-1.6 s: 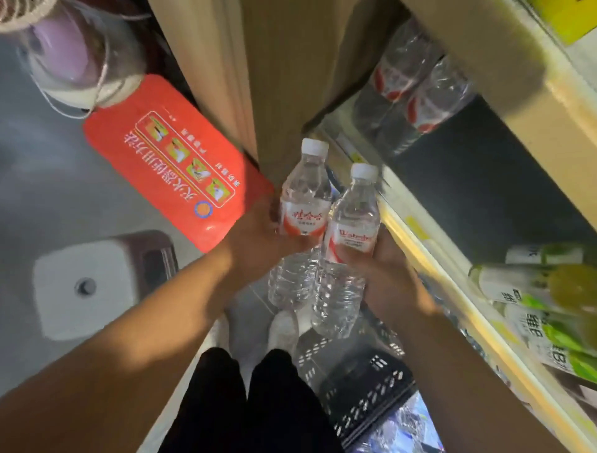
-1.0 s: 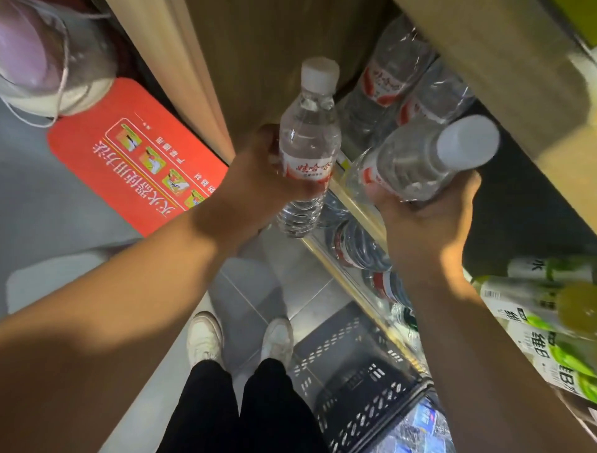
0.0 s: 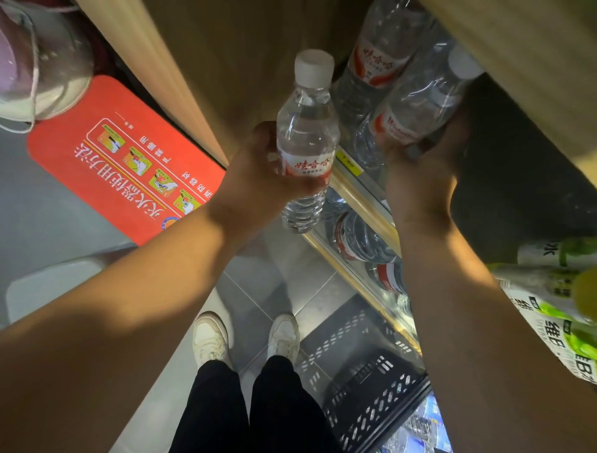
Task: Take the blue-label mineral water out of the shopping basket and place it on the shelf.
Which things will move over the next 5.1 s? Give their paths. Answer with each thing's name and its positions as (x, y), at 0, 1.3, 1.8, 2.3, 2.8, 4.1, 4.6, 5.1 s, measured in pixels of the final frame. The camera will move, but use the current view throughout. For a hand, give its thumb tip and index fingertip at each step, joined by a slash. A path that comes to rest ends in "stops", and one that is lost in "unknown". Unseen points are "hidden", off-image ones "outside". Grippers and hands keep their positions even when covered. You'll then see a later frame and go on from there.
red-label water bottle: (307, 148) (341, 69) (361, 87) (373, 75) (365, 72) (356, 50) (348, 54) (348, 54)
red-label water bottle: (413, 110) (409, 113) (415, 114) (421, 116) (415, 113) (404, 81) (392, 92) (392, 92)
left hand: (326, 181)/(302, 133) (351, 109)/(327, 37) (359, 117)/(353, 64) (368, 113)/(353, 50) (354, 115)/(334, 83) (352, 124)/(333, 62) (326, 132)/(333, 81) (305, 239)/(321, 190)
right hand: (376, 132)/(447, 99) (380, 145)/(432, 114) (386, 149)/(422, 118) (383, 150)/(413, 131) (374, 145)/(399, 121) (365, 119)/(405, 85) (370, 133)/(411, 96) (357, 269)/(402, 228)

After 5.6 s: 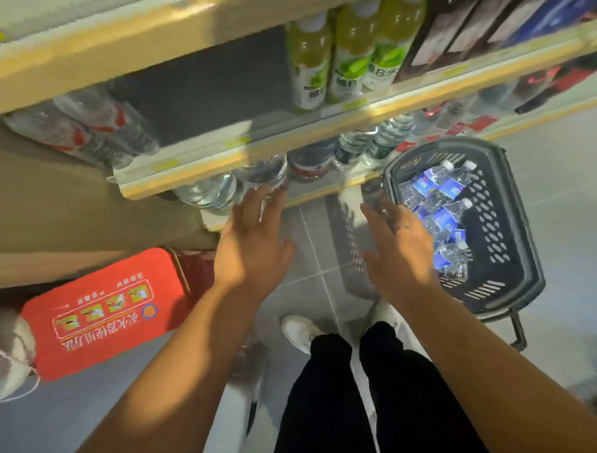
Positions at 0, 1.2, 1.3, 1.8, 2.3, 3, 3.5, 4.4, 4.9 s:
blue-label water bottle: hidden (449, 183) (449, 183) (421, 189) (447, 192) outside outside outside (129, 298)
blue-label water bottle: hidden (456, 218) (456, 218) (438, 222) (451, 218) outside outside outside (190, 253)
left hand: (296, 234)/(287, 193) (445, 209)/(452, 186) (435, 205)/(443, 183) (416, 202)/(410, 186) (439, 206)/(443, 186) outside outside outside/(19, 352) (157, 293)/(123, 273)
right hand: (374, 248)/(376, 205) (469, 244)/(491, 230) (456, 235)/(477, 225) (424, 220)/(446, 230) (438, 217)/(453, 217) outside outside outside/(105, 339) (178, 273)/(177, 229)

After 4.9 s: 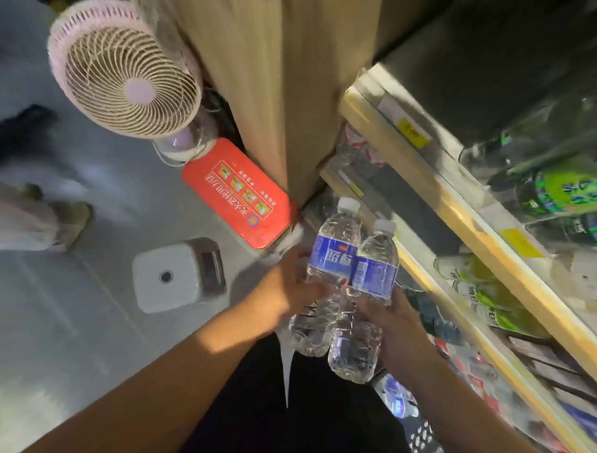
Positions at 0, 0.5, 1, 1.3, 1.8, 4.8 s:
blue-label water bottle: (326, 276) (344, 258) (366, 225) (379, 213) (400, 203) (428, 195)
blue-label water bottle: (366, 301) (372, 268) (389, 236) (406, 229) (439, 216) (475, 201)
left hand: (339, 291)/(322, 252) (350, 269)/(340, 246) (372, 240)/(368, 216) (386, 223)/(382, 203) (404, 211)/(406, 206) (425, 214)/(429, 176)
right hand: (356, 302)/(362, 276) (362, 269)/(368, 255) (381, 248)/(392, 227) (393, 235)/(409, 223) (419, 216)/(451, 210) (399, 209)/(430, 196)

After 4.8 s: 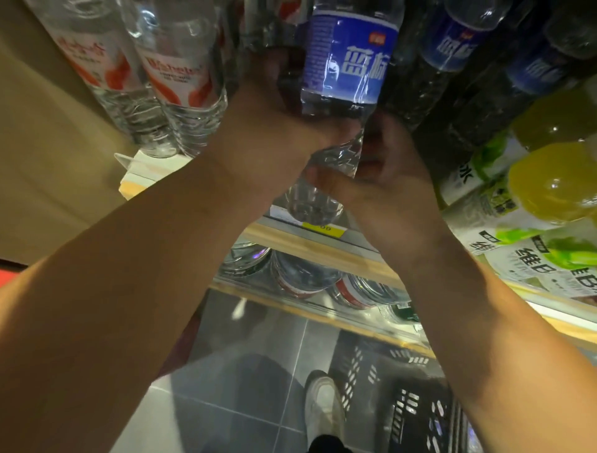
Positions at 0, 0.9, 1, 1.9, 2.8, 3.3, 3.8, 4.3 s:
blue-label water bottle: (340, 98) (385, 60) (390, 50) hidden hidden hidden hidden hidden
left hand: (363, 132)/(319, 68) (362, 124)/(363, 86) (356, 100)/(359, 71) (312, 173)/(302, 128) unknown

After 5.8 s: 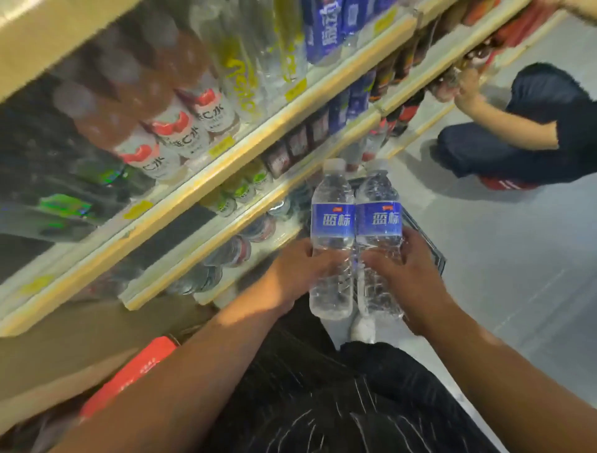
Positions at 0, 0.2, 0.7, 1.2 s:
blue-label water bottle: (332, 238) (299, 278) (150, 413) outside
blue-label water bottle: (379, 238) (352, 273) (203, 377) (114, 411)
left hand: (346, 253)/(349, 253) (319, 289)/(323, 281) (164, 420)/(177, 386) (100, 448)/(97, 425)
right hand: (362, 249)/(388, 222) (337, 289)/(350, 247) (193, 389)/(183, 348) (122, 415)/(105, 387)

